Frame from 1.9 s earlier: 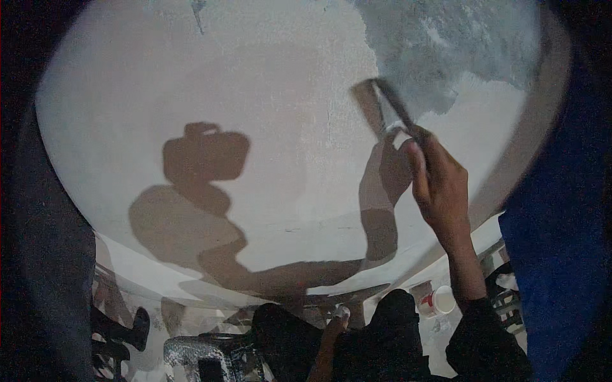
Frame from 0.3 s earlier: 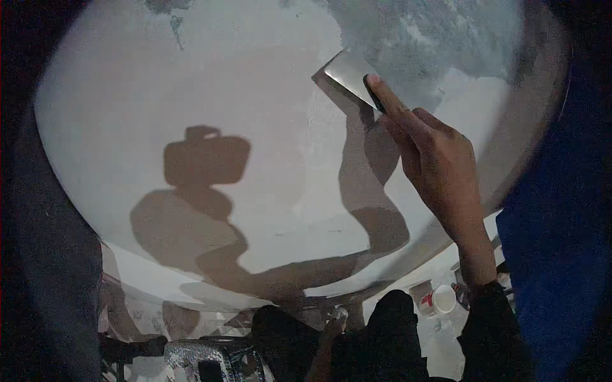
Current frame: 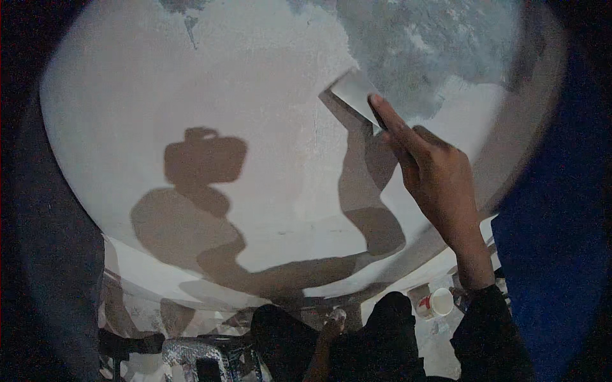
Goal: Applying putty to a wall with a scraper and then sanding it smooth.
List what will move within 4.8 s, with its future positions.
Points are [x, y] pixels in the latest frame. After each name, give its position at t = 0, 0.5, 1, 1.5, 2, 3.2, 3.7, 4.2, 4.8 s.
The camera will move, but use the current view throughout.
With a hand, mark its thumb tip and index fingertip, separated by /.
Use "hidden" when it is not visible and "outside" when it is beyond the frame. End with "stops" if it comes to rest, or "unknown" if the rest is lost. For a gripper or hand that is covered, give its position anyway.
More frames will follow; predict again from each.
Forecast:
metal putty scraper: [365, 100] [379, 94] [373, 102] [369, 114] [380, 166] [383, 100] [390, 110] [357, 172] [354, 320]
sheet of sandpaper: [338, 316] [343, 314] [344, 313] [338, 316] [326, 318] [345, 316] [347, 313] [351, 304] [298, 281]
left hand: [346, 330]/[347, 322] [351, 321]/[357, 313] [342, 317]/[349, 311] [339, 314]/[348, 311] [326, 318]/[331, 315] [340, 324]/[348, 319] [346, 320]/[352, 314] [324, 316]/[323, 308] [301, 296]/[301, 288]
right hand: [394, 150]/[381, 103] [402, 144]/[395, 100] [400, 152]/[388, 111] [387, 157]/[379, 111] [401, 161]/[364, 142] [401, 146]/[384, 112] [400, 142]/[383, 111] [343, 185]/[340, 149] [358, 320]/[354, 313]

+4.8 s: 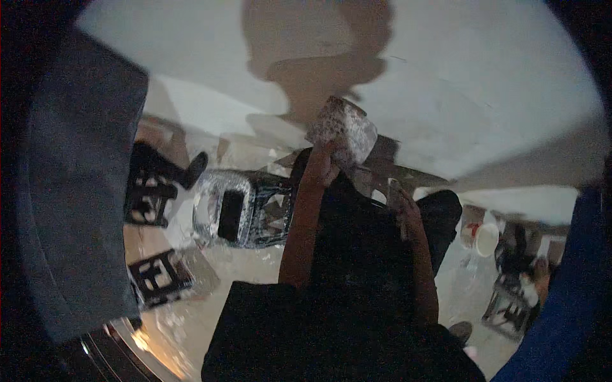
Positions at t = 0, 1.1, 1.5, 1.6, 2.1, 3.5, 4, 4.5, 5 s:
metal putty scraper: [395, 201] [457, 218] [451, 178] [442, 179] [522, 116] hidden hidden hidden hidden
sheet of sandpaper: [344, 131] [430, 178] [417, 168] [416, 169] [388, 193] [394, 190] stops
left hand: [342, 150]/[346, 141] [423, 191]/[432, 179] [409, 188]/[419, 171] [408, 193]/[420, 177] [383, 163]/[398, 165] [394, 218]/[399, 207] [390, 203]/[400, 201] [387, 183]/[399, 186] [390, 206]/[391, 212]
right hand: [399, 202]/[398, 193] [450, 223]/[465, 213] [442, 209]/[453, 180] [446, 207]/[455, 179] [516, 135]/[529, 112] unknown

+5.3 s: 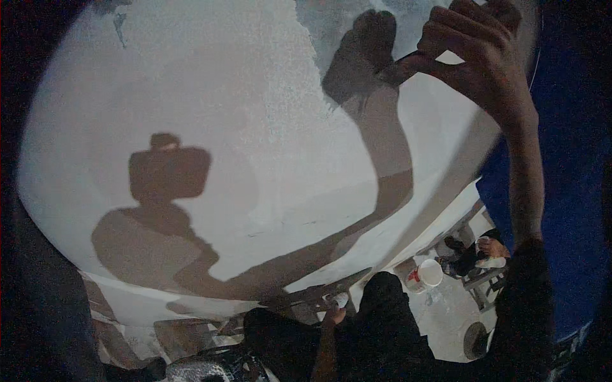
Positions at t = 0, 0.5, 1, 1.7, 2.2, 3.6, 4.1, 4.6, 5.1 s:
metal putty scraper: [409, 65] [415, 76] [417, 106] [340, 293] [327, 297] [322, 310] [315, 319] [324, 306] [328, 307]
sheet of sandpaper: [338, 302] [341, 302] [341, 301] [158, 122] [285, 73] [218, 106] [188, 192] [248, 75] [219, 57]
left hand: [331, 311]/[339, 310] [325, 305]/[332, 299] [302, 290]/[300, 278] [212, 153]/[176, 144] [276, 109]/[289, 62] [254, 118]/[250, 64] [218, 195]/[202, 155] [295, 101]/[257, 31] [257, 80]/[246, 24]
right hand: [424, 78]/[424, 57] [429, 83]/[425, 63] [420, 120]/[429, 106] [341, 299]/[336, 297] [331, 301]/[328, 291] [327, 314]/[316, 312] [316, 327]/[307, 317] [335, 319]/[326, 309] [330, 318]/[322, 310]

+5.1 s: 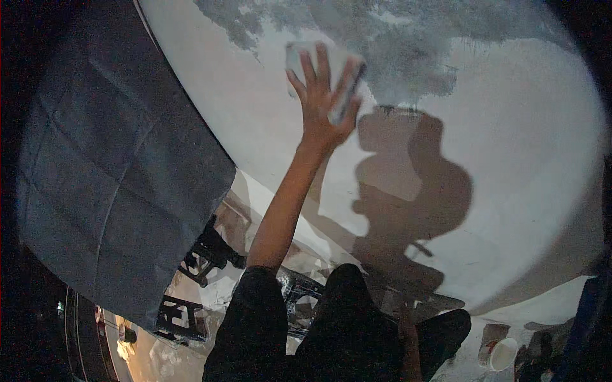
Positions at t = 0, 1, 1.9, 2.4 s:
sheet of sandpaper: [323, 78] [302, 70] [266, 81] [277, 92]
left hand: [356, 92]/[338, 54] [342, 75]/[319, 41] [294, 75]/[271, 58] [304, 89]/[278, 69]

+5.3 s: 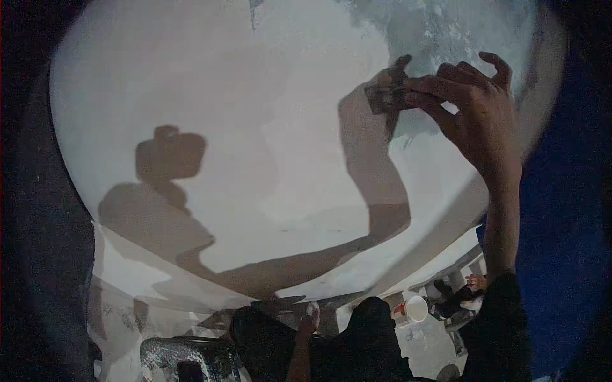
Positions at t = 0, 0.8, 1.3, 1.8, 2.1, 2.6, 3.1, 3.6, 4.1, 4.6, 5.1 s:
metal putty scraper: [402, 95] [413, 108] [438, 69] [461, 72] [439, 74] [429, 97] [466, 144] [493, 103] [474, 128] [458, 101] [491, 97]
sheet of sandpaper: [313, 311] [324, 313] [322, 315] [330, 315] [322, 315] [324, 315] [315, 314] [307, 316] [309, 317] [301, 315] [308, 318]
left hand: [318, 319]/[316, 308] [322, 314]/[334, 311] [316, 314]/[328, 310] [325, 320]/[327, 310] [324, 317]/[330, 309] [328, 315]/[333, 307] [310, 313]/[315, 306] [307, 321]/[313, 314] [317, 321]/[323, 315] [303, 318]/[309, 312] [308, 323]/[305, 320]
right hand: [442, 83]/[437, 72] [447, 106]/[436, 93] [459, 82]/[449, 71] [448, 72]/[453, 66] [430, 77]/[443, 70] [431, 101]/[439, 89] [466, 146]/[476, 140] [506, 105]/[513, 99] [483, 126]/[487, 126] [492, 108]/[496, 106] [496, 98]/[502, 99]

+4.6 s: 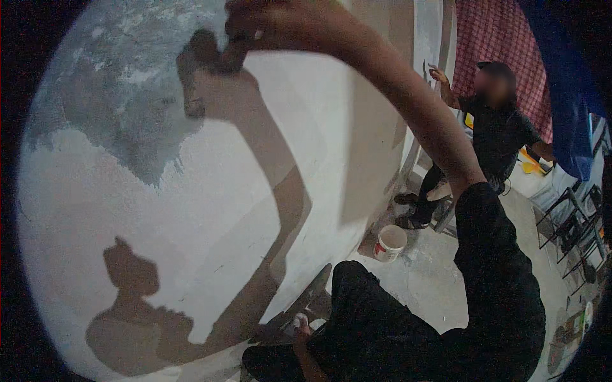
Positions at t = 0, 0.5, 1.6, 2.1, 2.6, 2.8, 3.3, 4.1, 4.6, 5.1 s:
metal putty scraper: [234, 50] [250, 14] [248, 54] [257, 13] [293, 219] [310, 293] [295, 323] [303, 320] stops
sheet of sandpaper: [301, 322] [308, 319] [306, 319] [222, 336] [63, 231] [168, 123] [137, 90] [204, 122] [168, 94] [136, 139]
left hand: [305, 323]/[305, 314] [312, 324]/[308, 322] [278, 323]/[282, 313] [206, 349]/[202, 345] [68, 210]/[43, 214] [196, 123]/[176, 89] [185, 91]/[182, 48] [223, 134]/[218, 95] [202, 102]/[189, 63] [175, 138]/[152, 104]
right hand: [283, 22]/[282, 16] [258, 9]/[266, 4] [247, 49]/[245, 34] [257, 20]/[259, 7] [286, 227]/[272, 214] [298, 306]/[296, 292] [298, 321]/[294, 318] [302, 325]/[308, 324] [303, 327]/[303, 320] [302, 321]/[301, 315]

